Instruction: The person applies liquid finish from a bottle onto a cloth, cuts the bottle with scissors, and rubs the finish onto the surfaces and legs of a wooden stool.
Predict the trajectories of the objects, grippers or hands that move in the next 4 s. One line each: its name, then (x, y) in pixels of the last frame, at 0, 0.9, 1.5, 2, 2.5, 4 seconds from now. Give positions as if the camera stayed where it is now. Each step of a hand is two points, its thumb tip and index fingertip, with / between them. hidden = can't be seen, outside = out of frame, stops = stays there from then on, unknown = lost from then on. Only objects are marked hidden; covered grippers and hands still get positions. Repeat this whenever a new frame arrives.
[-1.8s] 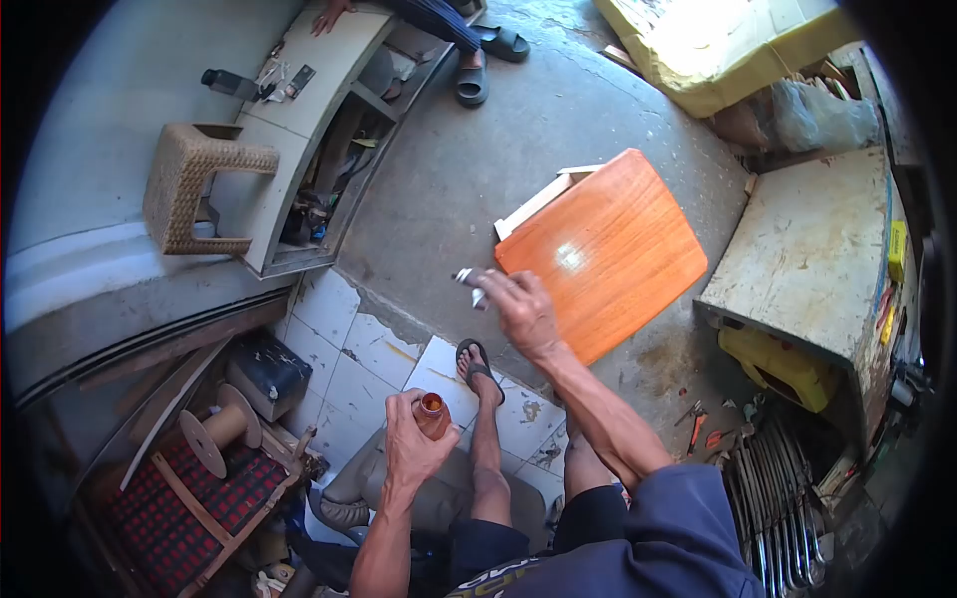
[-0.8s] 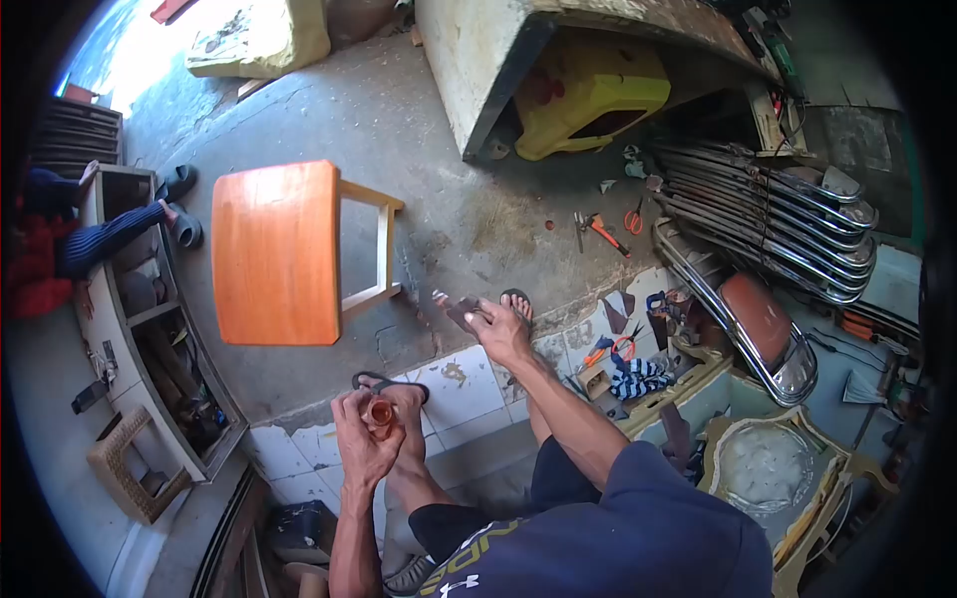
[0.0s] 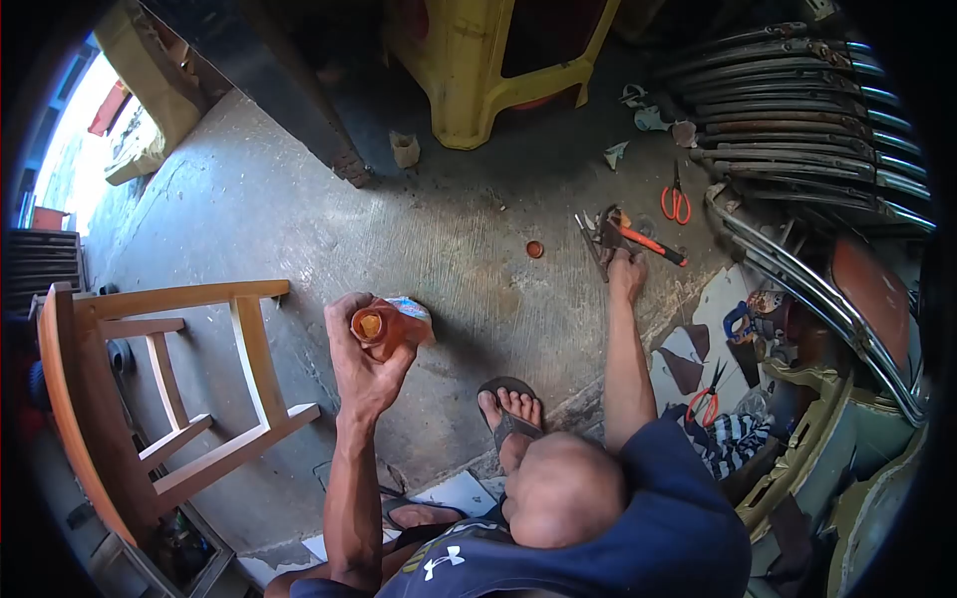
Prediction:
plastic bottle of orange finish: (390, 324) (399, 342) (394, 326) (411, 344) (448, 336) (407, 293)
stained brown and white cloth: (616, 242) (600, 286) stops
small bottle cap: (534, 248) (504, 262) (449, 289) hidden hidden (476, 305)
orange-handled short-blade scissors: (676, 197) (676, 197) (676, 197) (676, 197) (676, 197) (626, 322)
left hand: (402, 336)/(364, 294) (420, 347)/(379, 313) (416, 339)/(376, 302) (430, 339)/(389, 300) (478, 343)/(458, 302) (446, 316)/(459, 279)
right hand: (619, 247)/(626, 248) (515, 251)/(518, 217) (420, 303)/(417, 267) (413, 351)/(403, 331) (454, 358)/(490, 319) (607, 331)/(607, 316)

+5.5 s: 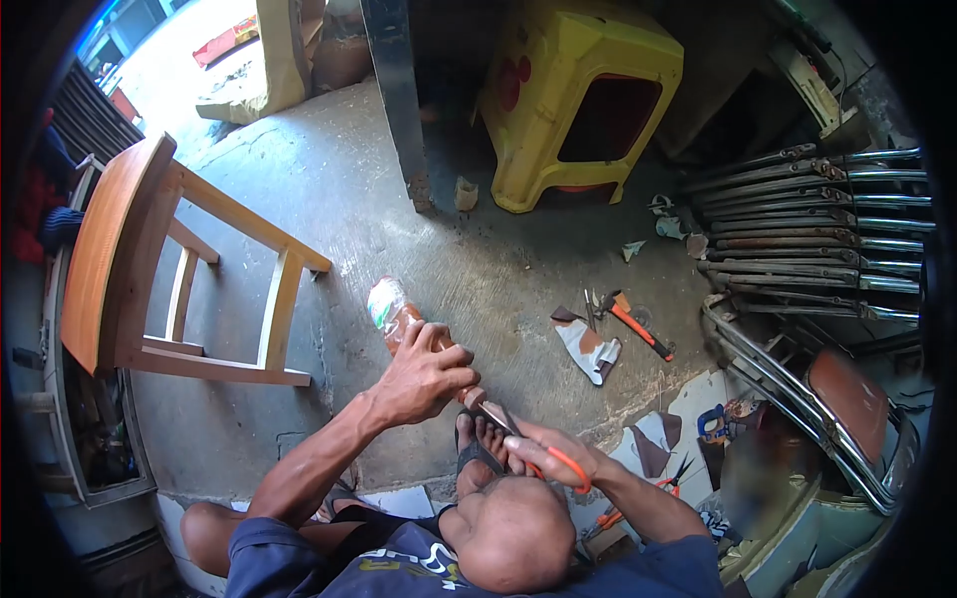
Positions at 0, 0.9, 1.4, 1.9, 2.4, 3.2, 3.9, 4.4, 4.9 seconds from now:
plastic bottle of orange finish: (414, 338) (400, 300) (460, 371) (454, 343) (239, 397) (349, 373) (389, 271) (378, 265) (378, 265)
stained brown and white cloth: (588, 347) (588, 347) (588, 347) hidden hidden (586, 346) (604, 318) (571, 307) (479, 342)
small bottle cap: (473, 398) (437, 312) (495, 377) (464, 339) (175, 432) (329, 337) (356, 229) (344, 223) (344, 223)
orange-handled short-blade scissors: (538, 448) (632, 392) (611, 415) stops
left hand: (457, 389)/(471, 381) (423, 328)/(435, 296) (468, 394)/(482, 365) (473, 360)/(454, 321) (268, 411)/(232, 354) (357, 358)/(340, 334) (400, 244)/(360, 228) (422, 316)/(406, 291) (447, 327)/(462, 311)
right hand: (507, 443)/(487, 410) (624, 389)/(645, 365) (514, 388)/(540, 333) (469, 388)/(490, 302) (214, 441)/(182, 387) (601, 353)/(619, 363) (645, 326)/(657, 300) (618, 327)/(629, 301) (524, 369)/(544, 331)

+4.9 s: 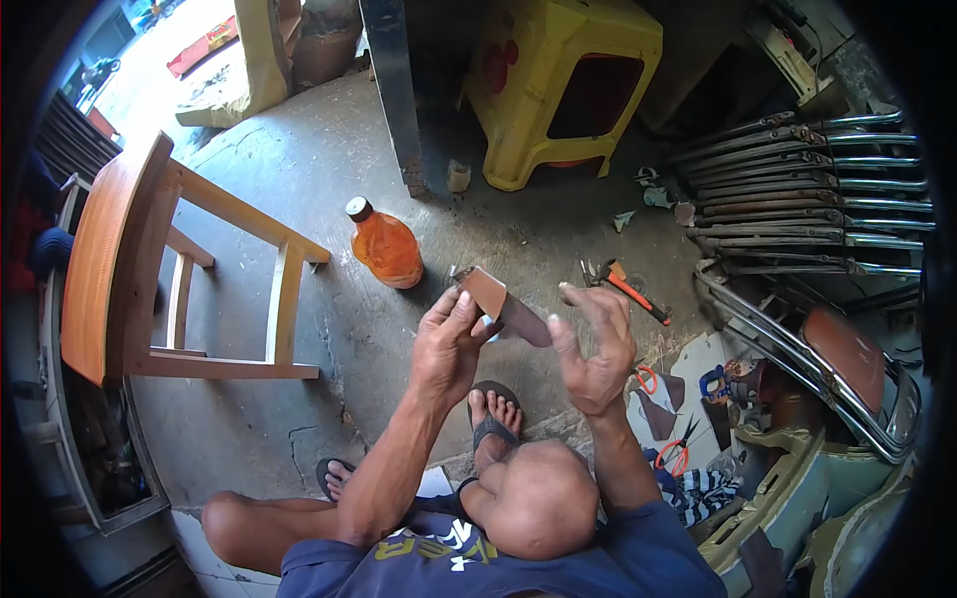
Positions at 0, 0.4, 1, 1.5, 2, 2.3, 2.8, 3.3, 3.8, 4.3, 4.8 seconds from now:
plastic bottle of orange finish: (387, 248) (387, 248) (387, 248) (387, 248) (387, 248) (387, 248) (379, 249) (229, 280) hidden hidden hidden
stained brown and white cloth: (499, 305) (500, 294) (516, 318) (533, 315) (500, 303) (501, 295) (515, 259) (483, 199) (124, 162) hidden (91, 109)
small bottle cap: (357, 208) (357, 208) (357, 208) (357, 208) (357, 208) (357, 208) (348, 208) (123, 202) hidden hidden (32, 235)
left hand: (464, 296)/(476, 280) (463, 295)/(463, 265) (460, 298)/(461, 287) (501, 326)/(494, 315) (479, 299)/(467, 288) (481, 300)/(462, 292) (394, 255)/(333, 246) (284, 296)/(235, 242) (44, 415)/(42, 394) unknown
right hand: (543, 328)/(559, 289) (529, 333)/(538, 287) (550, 343)/(540, 293) (575, 260)/(568, 270) (490, 335)/(490, 311) (518, 314)/(516, 285) (543, 249)/(534, 242) (522, 186)/(510, 169) (247, 152)/(263, 155) (139, 123)/(174, 163) (109, 155)/(150, 145)

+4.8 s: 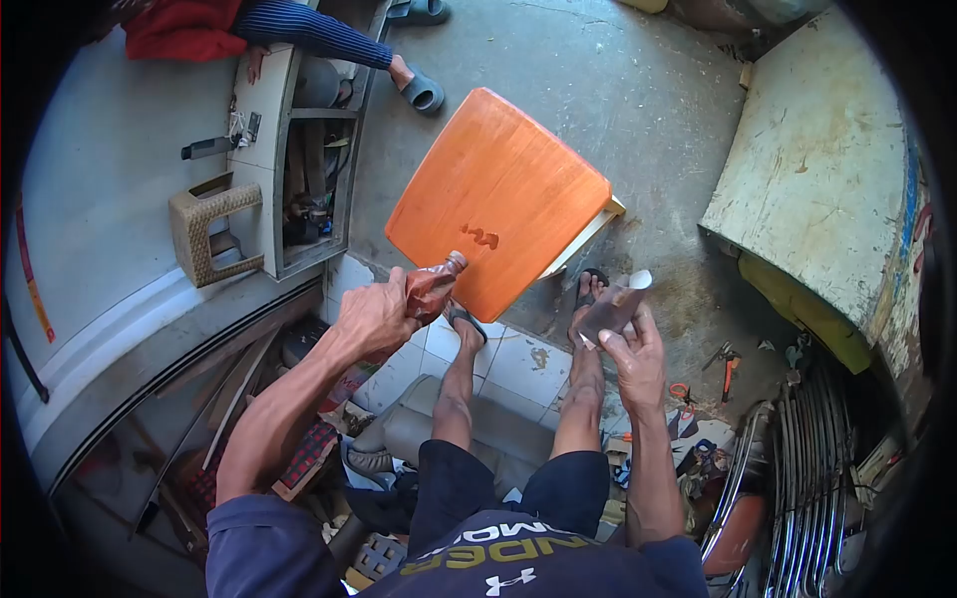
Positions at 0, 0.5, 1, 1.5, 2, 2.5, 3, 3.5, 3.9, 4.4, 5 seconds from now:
plastic bottle of orange finish: (407, 308) (385, 304) (370, 351) (375, 351) (379, 364) (361, 378) (355, 380) (356, 374) (365, 374) (360, 375) (357, 380)
stained brown and white cloth: (612, 309) (479, 219) (567, 173) (454, 303) (448, 334) (472, 269) (542, 153) (505, 150) (404, 311) (453, 186) (492, 127)
small bottle cap: (456, 260) (382, 273) (365, 326) (365, 329) (370, 343) (344, 360) (338, 365) (337, 361) (348, 355) stops
left hand: (413, 323)/(392, 290) (398, 329)/(374, 307) (383, 371)/(365, 343) (393, 371)/(373, 337) (399, 383)/(377, 346) (383, 392)/(360, 358) (374, 394)/(353, 360) (374, 390)/(353, 357) (382, 392)/(362, 358) (374, 393)/(356, 363) (367, 404)/(352, 376)
right hand: (607, 329)/(621, 289) (502, 237)/(494, 214) (584, 191)/(581, 168) (480, 322)/(471, 304) (479, 344)/(470, 328) (487, 290)/(478, 268) (560, 169)/(556, 156) (529, 171)/(520, 153) (426, 322)/(416, 312) (474, 197)/(468, 187) (510, 136)/(502, 124)

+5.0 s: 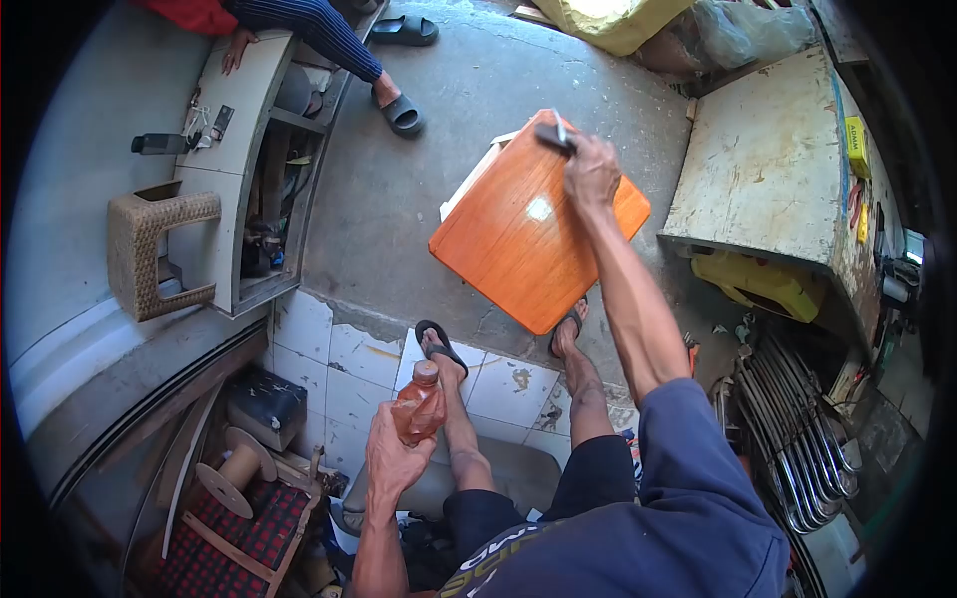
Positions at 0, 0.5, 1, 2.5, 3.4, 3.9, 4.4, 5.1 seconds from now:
plastic bottle of orange finish: (417, 411) (429, 420) (433, 437) (447, 213) (322, 293) (322, 315) (325, 318) (330, 345)
stained brown and white cloth: (555, 138) (606, 210) (575, 273) (666, 311) (414, 258) (526, 117) (497, 101) (533, 110)
small bottle cap: (426, 372) (440, 378) (446, 391) (535, 165) (330, 253) (343, 293) (332, 295) (341, 328)
left hand: (431, 439)/(403, 409) (441, 447)/(414, 417) (443, 464)/(416, 436) (500, 200)/(477, 174) (337, 315)/(310, 287) (329, 326)/(315, 295) (340, 335)/(319, 303) (343, 356)/(320, 330)
right hand: (573, 147)/(563, 137) (621, 220)/(615, 209) (590, 300)/(586, 283) (677, 324)/(668, 307) (432, 284)/(425, 271) (538, 127)/(530, 120) (523, 106)/(513, 98) (545, 99)/(536, 101)

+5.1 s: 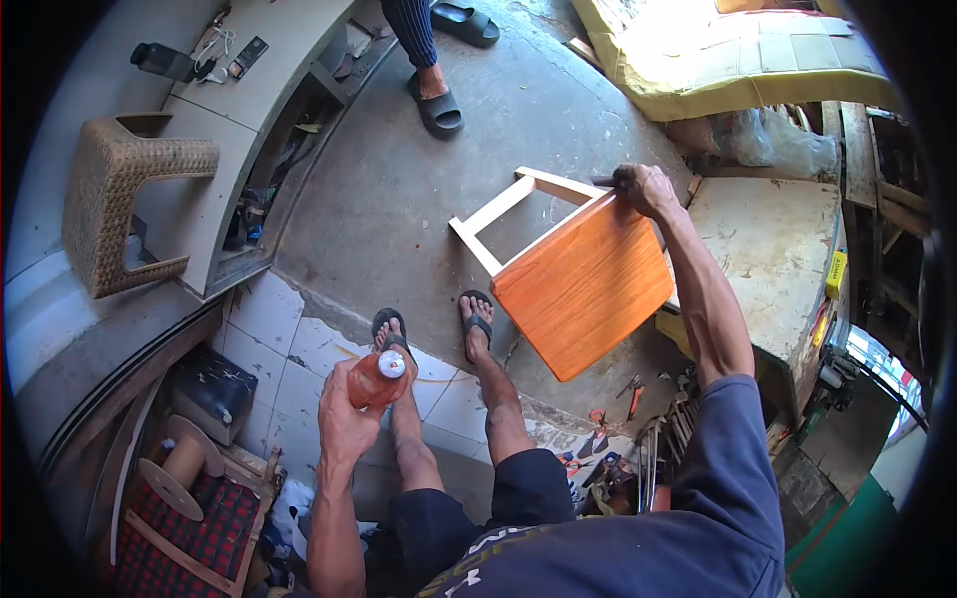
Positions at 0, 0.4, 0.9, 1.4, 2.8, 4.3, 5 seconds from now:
plastic bottle of orange finish: (375, 381) (388, 392) (379, 399) (395, 403) (442, 358) (375, 380) (388, 370)
stained brown and white cloth: (612, 181) (449, 321) (599, 209) (482, 292) (548, 388) (487, 305) (462, 325)
small bottle cap: (390, 363) (396, 372) (394, 379) (410, 386) (493, 304) (403, 353) (414, 344)
left hand: (388, 395)/(365, 363) (403, 408)/(372, 374) (390, 408)/(362, 376) (404, 414)/(376, 382) (454, 365)/(440, 338) (378, 395)/(363, 363) (388, 391)/(376, 359)
right hand: (628, 177)/(616, 173) (462, 322)/(462, 321) (603, 222)/(600, 212) (501, 316)/(489, 299) (563, 399)/(561, 387) (507, 328)/(497, 313) (476, 334)/(487, 327)

